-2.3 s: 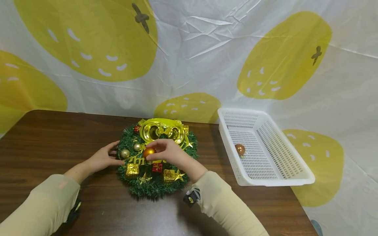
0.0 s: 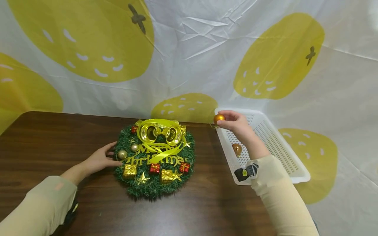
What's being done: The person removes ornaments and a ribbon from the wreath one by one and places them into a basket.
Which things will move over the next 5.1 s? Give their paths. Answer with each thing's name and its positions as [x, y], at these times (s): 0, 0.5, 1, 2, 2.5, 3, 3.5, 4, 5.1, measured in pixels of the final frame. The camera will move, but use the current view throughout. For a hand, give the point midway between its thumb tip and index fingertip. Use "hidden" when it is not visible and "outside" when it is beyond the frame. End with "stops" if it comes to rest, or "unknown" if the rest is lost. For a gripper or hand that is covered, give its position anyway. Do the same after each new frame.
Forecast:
orange ball ornament: hidden [237, 121] [244, 128] [235, 152] [235, 152] hidden hidden hidden hidden

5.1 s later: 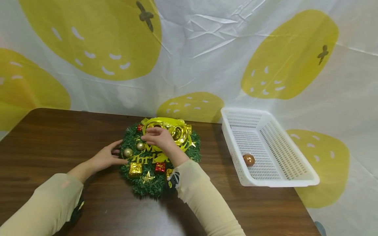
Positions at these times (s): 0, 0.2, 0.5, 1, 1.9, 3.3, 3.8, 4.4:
small pale gold ball ornament: [140, 146] [140, 146] [140, 146] [140, 146] [140, 145] [154, 125] [168, 121] [188, 114]
right hand: [148, 133] [147, 135] [146, 139] [143, 142] [142, 143] [156, 122] [169, 118] [188, 111]

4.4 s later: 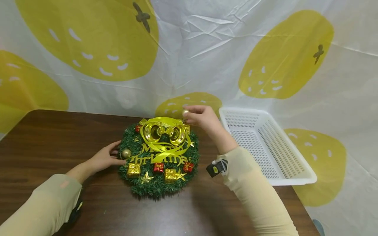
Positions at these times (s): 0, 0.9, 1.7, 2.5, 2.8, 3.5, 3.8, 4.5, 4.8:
small pale gold ball ornament: [186, 115] [215, 110] [239, 115] [246, 127] [246, 131] hidden hidden hidden hidden
right hand: [186, 112] [215, 107] [237, 113] [243, 125] [245, 129] [244, 122] [233, 113] [197, 109] [181, 112]

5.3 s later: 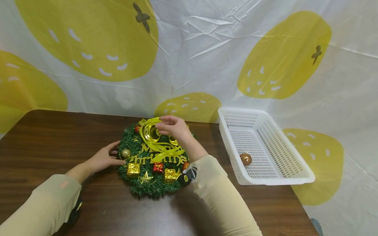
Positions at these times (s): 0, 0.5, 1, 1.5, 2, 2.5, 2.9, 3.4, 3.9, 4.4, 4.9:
larger gold ball ornament: [125, 153] [125, 153] [125, 153] [125, 153] [125, 154] [125, 153] [126, 150] [127, 144] [134, 137] [143, 132] [149, 130]
right hand: [161, 122] [146, 132] [140, 138] [133, 144] [129, 149] [129, 150] [130, 147] [131, 142] [138, 135] [146, 130] [152, 126]

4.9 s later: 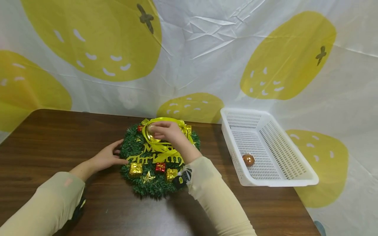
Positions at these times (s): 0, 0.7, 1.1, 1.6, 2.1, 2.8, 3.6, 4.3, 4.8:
larger gold ball ornament: [152, 130] [160, 126] [166, 124] [174, 121] [185, 119] [210, 113] [241, 114] [253, 124] [254, 134]
right hand: [155, 126] [163, 122] [169, 121] [177, 119] [187, 117] [211, 111] [242, 113] [251, 123] [252, 133]

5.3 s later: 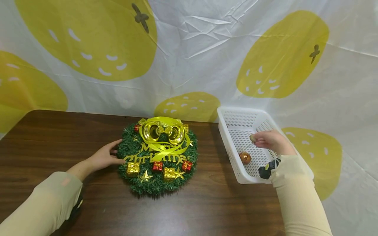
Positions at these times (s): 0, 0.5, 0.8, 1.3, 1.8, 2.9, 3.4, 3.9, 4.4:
larger gold ball ornament: [253, 138] [230, 127] stops
right hand: [250, 137] [252, 138] [250, 129] [226, 116] [205, 121] [187, 134] [188, 137] [191, 134] unknown

